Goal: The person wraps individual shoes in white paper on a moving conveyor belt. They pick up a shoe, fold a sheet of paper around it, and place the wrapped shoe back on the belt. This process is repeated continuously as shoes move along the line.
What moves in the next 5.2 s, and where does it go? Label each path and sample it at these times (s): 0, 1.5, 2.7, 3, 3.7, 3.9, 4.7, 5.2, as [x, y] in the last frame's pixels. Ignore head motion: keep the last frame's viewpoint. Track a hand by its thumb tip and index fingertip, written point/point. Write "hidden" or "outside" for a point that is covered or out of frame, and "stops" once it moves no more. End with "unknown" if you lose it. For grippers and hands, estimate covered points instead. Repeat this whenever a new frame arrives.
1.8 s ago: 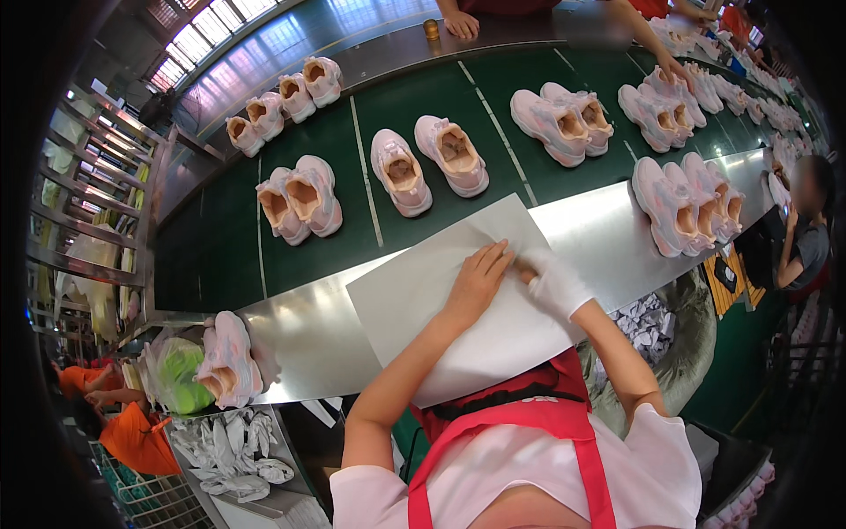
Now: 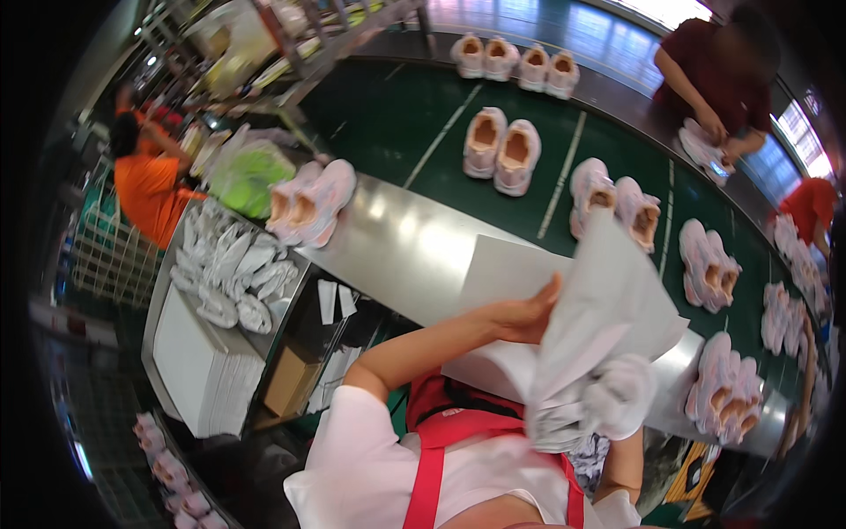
white paper sheet: [598, 337] [552, 259] hidden hidden hidden hidden hidden hidden
white paper sheet: [509, 284] [509, 284] [509, 284] [509, 284] [509, 284] [509, 284] [542, 328] [530, 335]
small brown block: hidden [616, 347] hidden hidden hidden [637, 344] [619, 344] [632, 348]
pink sneaker: [517, 156] [517, 156] [521, 184] [548, 188] [522, 187] [595, 203] stops
left hand: [566, 290]/[584, 287] [562, 214]/[558, 219] [521, 154]/[514, 155] [538, 162]/[533, 153] [521, 170]/[521, 159] [613, 257]/[614, 249] [589, 341]/[589, 337] [583, 347]/[588, 339]
right hand: [587, 394]/[592, 381] [543, 292]/[564, 259] [507, 181]/[512, 174] [524, 194]/[525, 178] [558, 221]/[564, 190] [636, 337]/[656, 312] [621, 349]/[628, 336] [628, 347]/[633, 338]

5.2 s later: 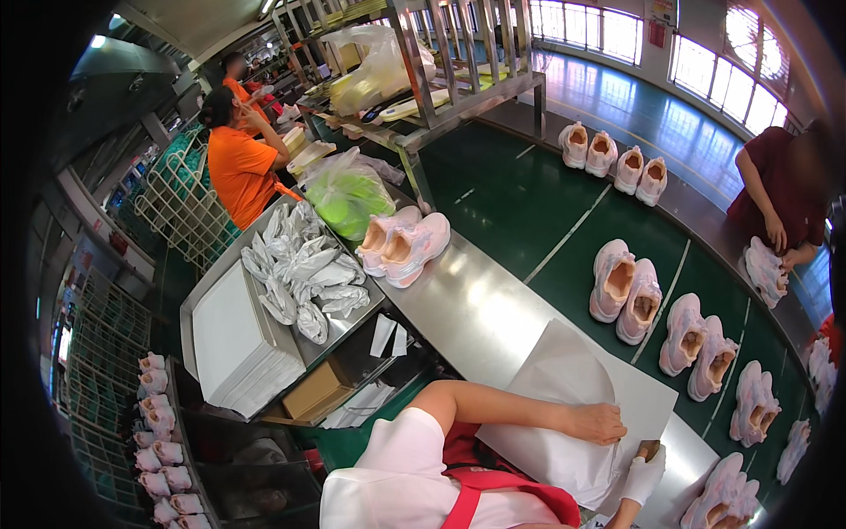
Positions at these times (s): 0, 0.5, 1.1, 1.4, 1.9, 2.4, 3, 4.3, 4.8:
white paper sheet: [562, 417] [570, 421] [598, 452] [645, 442] [632, 448] [636, 433] [628, 389] hidden hidden
pink sneaker: [611, 280] [611, 280] [611, 280] [611, 280] [611, 280] [611, 280] [611, 280] [639, 312] [641, 307]
left hand: [604, 440]/[611, 433] [610, 442]/[623, 432] [645, 408]/[656, 384] [638, 454]/[669, 385] [643, 375]/[664, 408] [649, 399]/[652, 409] [649, 388]/[638, 370] [661, 289]/[656, 289] [651, 315]/[661, 287]
right hand: [644, 448]/[651, 441] [640, 449]/[646, 445] [584, 457]/[627, 407] [645, 434]/[676, 421] [602, 478]/[617, 466] [624, 441]/[656, 418] [588, 420]/[636, 385] [637, 313]/[636, 309] [640, 330]/[647, 332]

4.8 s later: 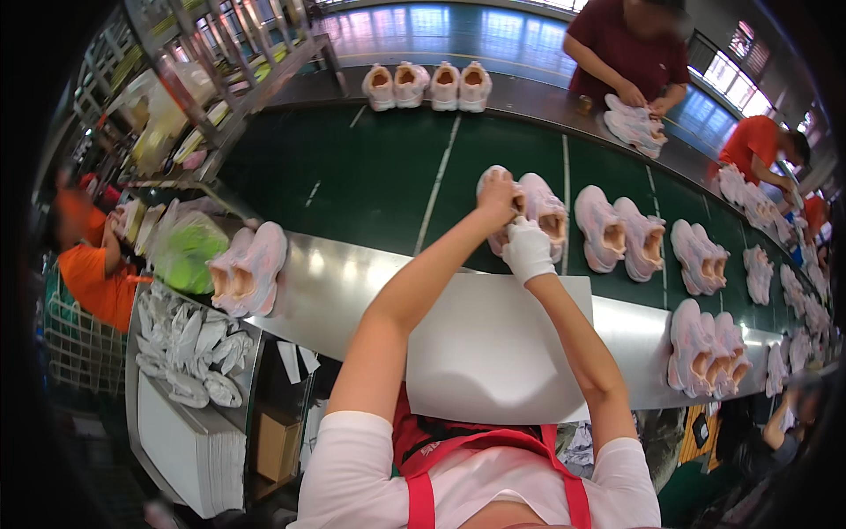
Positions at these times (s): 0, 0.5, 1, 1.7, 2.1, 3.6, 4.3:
white paper sheet: [497, 349] [497, 349] [497, 349] [497, 349] [497, 349] [503, 389] [552, 349]
small brown block: [584, 349] [582, 345] [581, 342] [567, 343] [570, 340] stops
pink sneaker: [498, 212] [520, 215] stops
pink sneaker: [259, 268] [259, 268] [257, 272] [382, 189] [416, 194] stops
pink sneaker: [231, 270] [231, 270] [230, 274] [345, 198] [377, 201] stops
left hand: [513, 214]/[511, 183] [388, 223]/[370, 195] [241, 277]/[229, 273] [361, 194]/[349, 190] [531, 337]/[539, 328] [511, 315]/[528, 279] [458, 296]/[492, 298]
right hand: [506, 234]/[515, 233] [548, 278]/[545, 251] [580, 348]/[597, 327] [564, 346]/[572, 334] [569, 344]/[574, 336] [492, 396]/[506, 318] [548, 389]/[539, 372]

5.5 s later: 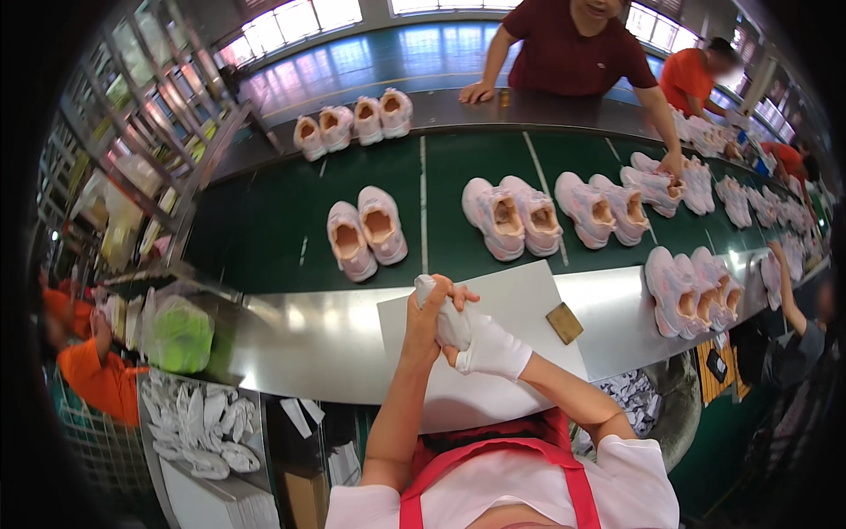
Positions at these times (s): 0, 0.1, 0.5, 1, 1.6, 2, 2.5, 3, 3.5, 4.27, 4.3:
white paper sheet: [447, 315] [434, 312] [427, 247] [392, 233] hidden hidden hidden hidden hidden hidden hidden
white paper sheet: [489, 370] [489, 370] [489, 370] [489, 370] [489, 370] [489, 370] [489, 370] [473, 344] [462, 353] [445, 376] [437, 379]
small brown block: [564, 323] [564, 323] [564, 323] [564, 323] [564, 323] [561, 321] [556, 319] [538, 326] [528, 334] [547, 327] [547, 327]
pink sneaker: [382, 225] [382, 225] [377, 230] [387, 237] [401, 229] [398, 226] [411, 219] stops
pink sneaker: [350, 241] [350, 241] [350, 241] [350, 241] [350, 241] [360, 237] [377, 227] stops
left hand: [442, 280]/[453, 294] [415, 276]/[424, 292] [373, 209]/[368, 193] [393, 212]/[389, 211] [400, 207]/[397, 200] [383, 252]/[365, 241] [502, 319]/[503, 312] [509, 334]/[512, 328] [507, 337]/[508, 332] [434, 340]/[423, 281] [426, 344]/[425, 278]
right hand: [446, 354]/[442, 310] [444, 340]/[449, 294] [439, 268]/[448, 245] [397, 249]/[403, 247] [405, 211]/[410, 197] [413, 221]/[417, 212] [560, 322]/[571, 296] [532, 333]/[534, 322] [527, 337]/[529, 332] [450, 406]/[452, 325] [446, 410]/[440, 330]

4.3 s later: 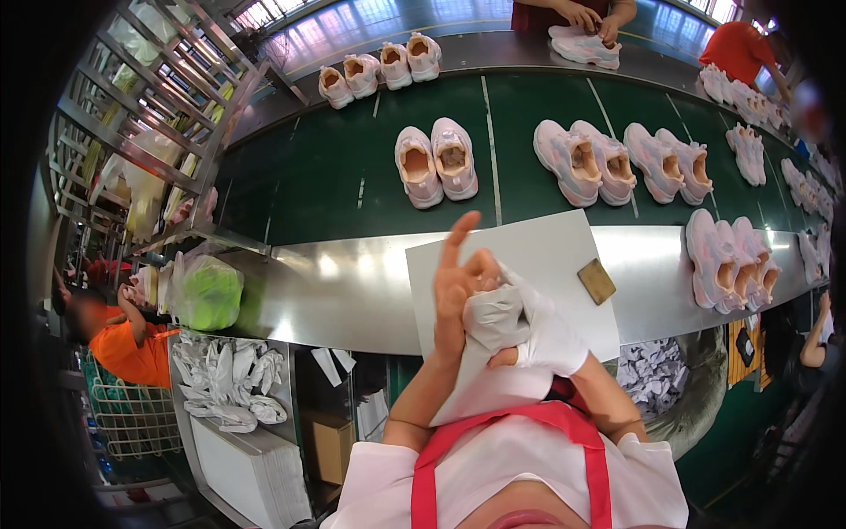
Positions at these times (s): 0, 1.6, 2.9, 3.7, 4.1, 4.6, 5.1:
white paper sheet: [494, 333] [469, 273] hidden hidden hidden hidden hidden
small brown block: [596, 282] [596, 282] [596, 282] [596, 282] [596, 282] [586, 268] [595, 269]
pink sneaker: [455, 159] [455, 159] [455, 159] [455, 159] [474, 142] [490, 168] [490, 168]
pink sneaker: [418, 167] [418, 167] [443, 168] [440, 166] [440, 149] [452, 174] [452, 174]
left hand: [482, 292]/[477, 219] [487, 261]/[467, 240] [440, 138]/[437, 140] [451, 157]/[441, 130] [442, 146]/[422, 130] outside outside/[663, 519]
right hand: [496, 364]/[491, 276] [476, 313]/[490, 243] [452, 173]/[449, 164] [448, 187]/[452, 183] [469, 174]/[493, 140] [584, 272]/[596, 240] [592, 273]/[598, 254]

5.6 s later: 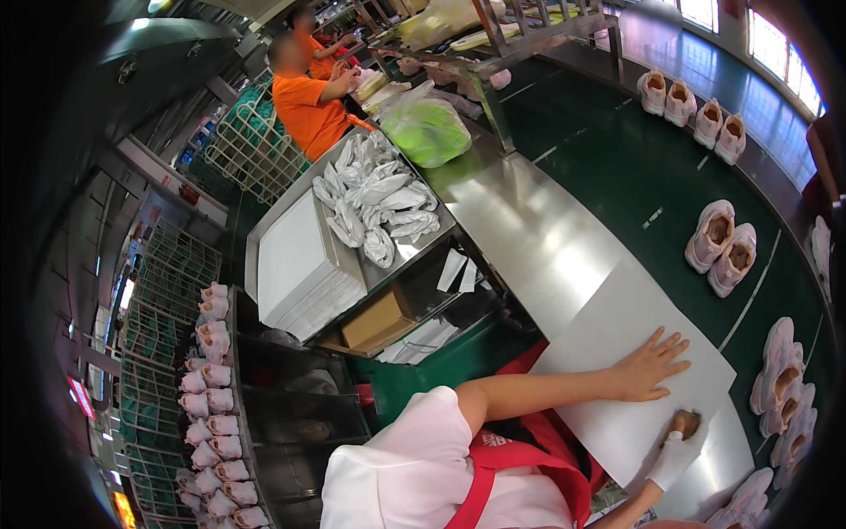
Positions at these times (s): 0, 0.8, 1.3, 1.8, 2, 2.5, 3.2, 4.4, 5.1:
white paper sheet: [628, 377] [628, 377] [628, 377] [638, 372] [636, 372] [645, 377] [640, 367] [607, 383] [604, 382]
small brown block: [686, 422] [685, 424] [726, 371] [700, 354] [702, 347] [695, 351] [669, 405] [692, 424] [696, 423]
right hand: [684, 422]/[702, 414] [683, 420]/[701, 414] [738, 358]/[748, 342] [705, 347]/[712, 337] [702, 342]/[711, 335] [703, 343]/[715, 336] [675, 413]/[680, 409] [690, 435]/[708, 423] [692, 434]/[711, 423]

